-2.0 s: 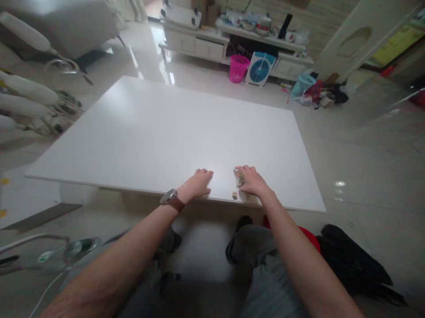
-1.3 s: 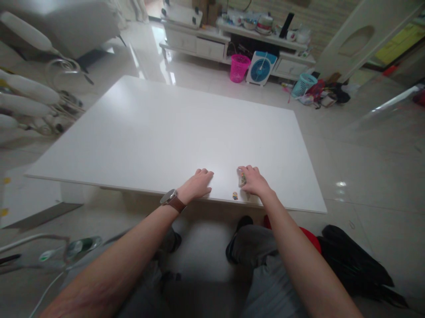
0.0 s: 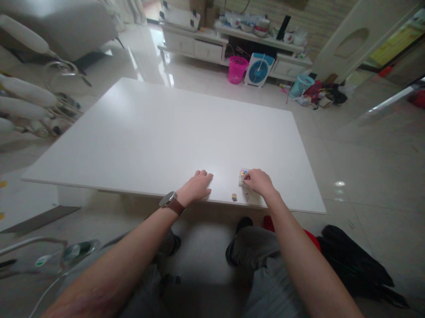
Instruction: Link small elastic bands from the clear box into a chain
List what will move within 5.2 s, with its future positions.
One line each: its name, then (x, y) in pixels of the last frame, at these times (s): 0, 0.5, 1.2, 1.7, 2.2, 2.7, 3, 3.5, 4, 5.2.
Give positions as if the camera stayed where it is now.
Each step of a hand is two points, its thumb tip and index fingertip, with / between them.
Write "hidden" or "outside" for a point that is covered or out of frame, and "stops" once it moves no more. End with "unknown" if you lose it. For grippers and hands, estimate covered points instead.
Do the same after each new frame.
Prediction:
small gray-white elastic band: (244, 179) (235, 175) (225, 176) (223, 175) (221, 174) (220, 176) (220, 176) (206, 175) (207, 179) (213, 181)
left hand: (208, 189)/(211, 182) (225, 182)/(224, 173) (228, 177)/(223, 175) (223, 176)/(222, 174) (222, 176)/(224, 175) (222, 175)/(218, 174) (222, 176)/(220, 176) (204, 174)/(208, 176) (204, 178)/(207, 179) (205, 177)/(209, 173)
right hand: (247, 181)/(245, 181) (236, 175)/(236, 176) (223, 177)/(226, 176) (221, 176)/(223, 177) (220, 176)/(222, 176) (220, 176)/(222, 176) (220, 177)/(222, 177) (232, 169)/(232, 170) (247, 165)/(247, 166) (245, 181)/(245, 180)

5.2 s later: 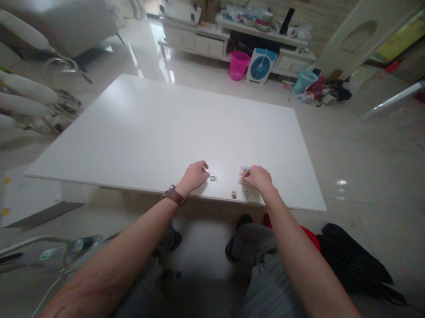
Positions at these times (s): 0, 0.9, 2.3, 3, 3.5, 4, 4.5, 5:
small yellowish elastic band: hidden (235, 171) (224, 171) stops
left hand: (205, 174)/(208, 170) (224, 176)/(224, 172) stops
right hand: (245, 179)/(245, 178) (236, 170)/(237, 171) (224, 169)/(226, 170) (222, 169)/(225, 171) (221, 171)/(224, 172) (222, 171)/(224, 170) (220, 174)/(223, 172) (219, 173)/(222, 172)

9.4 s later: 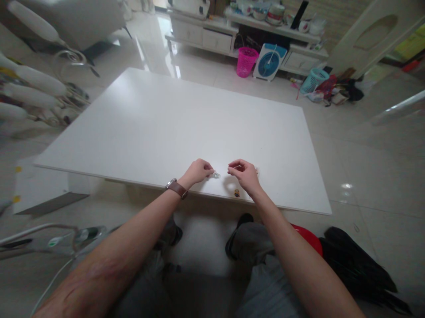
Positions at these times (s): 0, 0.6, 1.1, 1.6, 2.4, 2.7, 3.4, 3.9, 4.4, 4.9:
small pale yellow elastic band: hidden hidden hidden hidden (246, 181) (239, 176) (224, 172) (209, 173) stops
left hand: (215, 172)/(213, 175) (216, 175)/(213, 176) (213, 176)/(217, 170) (216, 178)/(222, 173) (214, 171)/(217, 166) (220, 173)/(222, 169) (226, 171)/(225, 170) (208, 172)/(209, 172) (204, 167)/(205, 167) (215, 164)/(216, 167)
right hand: (228, 169)/(229, 168) (228, 170)/(229, 168) (234, 166)/(233, 165) (251, 181)/(248, 178) (251, 181)/(250, 181) (241, 176)/(245, 176) (229, 177)/(232, 165) (234, 172)/(237, 162) (259, 164)/(256, 162) (265, 175)/(260, 172)

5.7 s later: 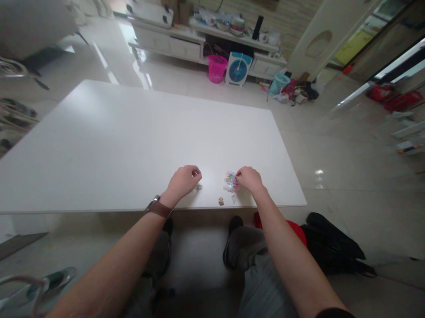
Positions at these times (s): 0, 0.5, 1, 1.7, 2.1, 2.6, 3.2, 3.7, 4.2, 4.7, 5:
small pink-white elastic band: (236, 176) (227, 172) (214, 174) (213, 171) stops
left hand: (198, 175)/(200, 178) (204, 179)/(206, 180) (215, 175)/(216, 174) stops
right hand: (239, 178)/(237, 178) (228, 172)/(228, 175) (211, 175)/(213, 176) (214, 169)/(217, 171) (213, 171)/(215, 173) (214, 169)/(217, 171) (212, 170)/(215, 173) (212, 171)/(214, 174) (213, 172)/(215, 174) (213, 172)/(214, 174) (214, 170)/(212, 171)

